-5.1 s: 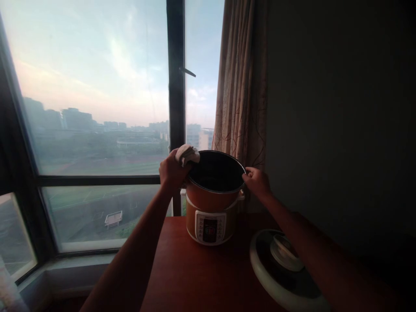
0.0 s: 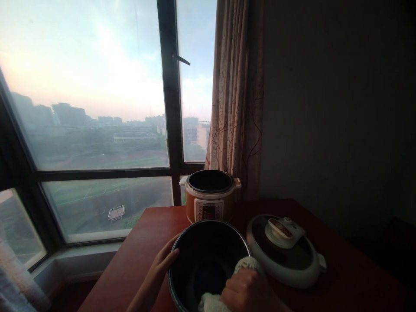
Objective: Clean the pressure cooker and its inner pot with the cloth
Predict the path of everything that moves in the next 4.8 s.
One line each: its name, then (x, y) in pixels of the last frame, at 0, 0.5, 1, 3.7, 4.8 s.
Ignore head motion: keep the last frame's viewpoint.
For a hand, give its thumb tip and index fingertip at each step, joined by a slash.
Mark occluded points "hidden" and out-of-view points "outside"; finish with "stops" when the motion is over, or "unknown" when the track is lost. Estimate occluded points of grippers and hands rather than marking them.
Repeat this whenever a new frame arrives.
white patterned cloth: (229, 289) (228, 290) (226, 288) (221, 290) (218, 291)
right hand: (223, 297)/(234, 306) (214, 293)/(224, 307) (216, 295)/(224, 308) (210, 302)/(215, 310) (212, 288)/(210, 303)

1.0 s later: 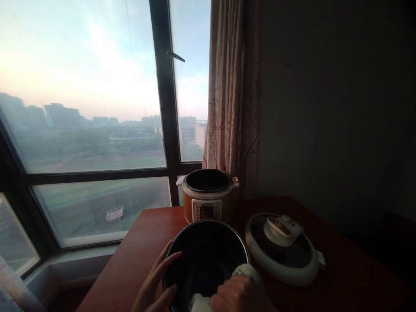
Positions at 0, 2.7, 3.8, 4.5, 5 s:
white patterned cloth: (225, 291) (219, 294) (216, 294) (224, 286) (221, 288)
left hand: (174, 282)/(178, 256) (170, 282)/(164, 252) unknown
right hand: (214, 299)/(223, 311) (207, 307)/outside (210, 291)/(208, 307) (219, 290)/(227, 301) (216, 286)/(218, 304)

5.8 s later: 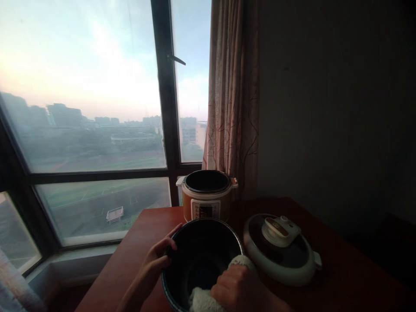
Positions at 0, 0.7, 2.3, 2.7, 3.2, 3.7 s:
left hand: (172, 262)/(175, 254) (177, 286)/(179, 265) (178, 281)/(180, 283) (175, 260)/(176, 262) (168, 261)/(175, 255) (176, 282)/(179, 279)
right hand: (213, 297)/(223, 302) (216, 290)/(213, 306) (212, 285)/(213, 305) (217, 292)/(225, 298) (214, 285)/(222, 301) (216, 289)/(219, 305)

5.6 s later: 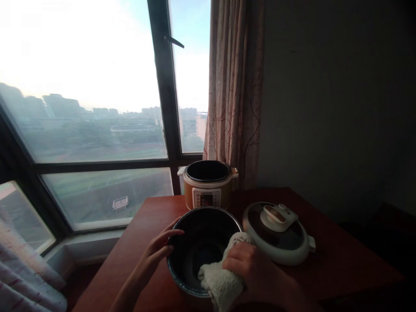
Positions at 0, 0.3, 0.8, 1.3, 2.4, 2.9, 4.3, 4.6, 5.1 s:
white patterned cloth: (224, 273) (222, 276) (216, 279) (216, 282) (206, 282) (214, 280) (214, 276) (221, 274) (228, 270)
left hand: (173, 245)/(182, 234) (170, 241)/(178, 236) (184, 266)/(185, 257) (177, 251)/(180, 245) (175, 266)/(178, 263) (172, 242)/(175, 241) (173, 244)/(178, 228) (172, 240)/(177, 230) (235, 291)/(232, 257)
right hand: (225, 307)/(226, 273) (213, 302)/(224, 279) (191, 305)/(210, 283) (200, 300)/(215, 287) (194, 276)/(205, 287) (214, 296)/(219, 287) outside/(216, 283) (237, 259)/(234, 239) (260, 266)/(241, 255)

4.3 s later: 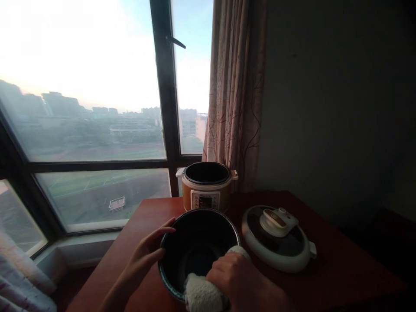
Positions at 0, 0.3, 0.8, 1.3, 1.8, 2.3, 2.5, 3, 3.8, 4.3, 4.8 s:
white patterned cloth: (212, 283) (219, 283) (226, 278) (230, 262) (204, 244) (227, 244) (230, 247) (225, 254) (216, 267) (222, 256) (224, 250)
left hand: (169, 249)/(175, 232) (168, 245)/(174, 234) (234, 300)/(230, 263) (235, 309)/(233, 251) (203, 235)/(207, 230) (234, 256)/(241, 244) (220, 270)/(230, 266) unknown
right hand: outside/(214, 291) (236, 266)/(233, 244) (260, 273)/(240, 261) (244, 240)/(234, 242) (238, 225)/(235, 222) (239, 241)/(236, 234) (240, 241)/(237, 233) (240, 240)/(236, 233) (240, 243)/(238, 235) (238, 241)/(235, 233) (237, 239)/(233, 232)

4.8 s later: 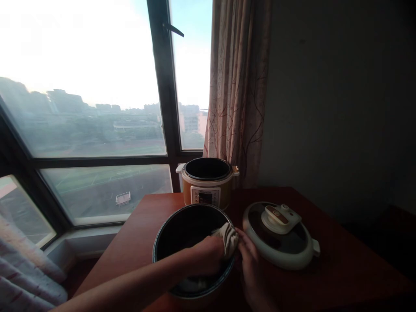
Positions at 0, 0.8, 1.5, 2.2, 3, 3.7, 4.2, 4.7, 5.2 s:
black inner pot: (194, 253) (199, 257) (204, 255) (198, 259) (201, 257) (208, 254) (196, 259) stops
white patterned cloth: (224, 246) (219, 244) (220, 274) (222, 270) (224, 265) (222, 272) (225, 257) (224, 268) (221, 268)
left hand: (216, 265)/(224, 264) (222, 254)/(228, 250) (198, 284)/(204, 284) unknown
right hand: (237, 236)/(233, 228) (242, 257)/(244, 242) (247, 242)/(245, 230) (241, 235)/(237, 226) (249, 247)/(246, 238) (248, 251)/(250, 234) (241, 238)/(236, 229) (237, 228)/(234, 222) (244, 240)/(240, 238)

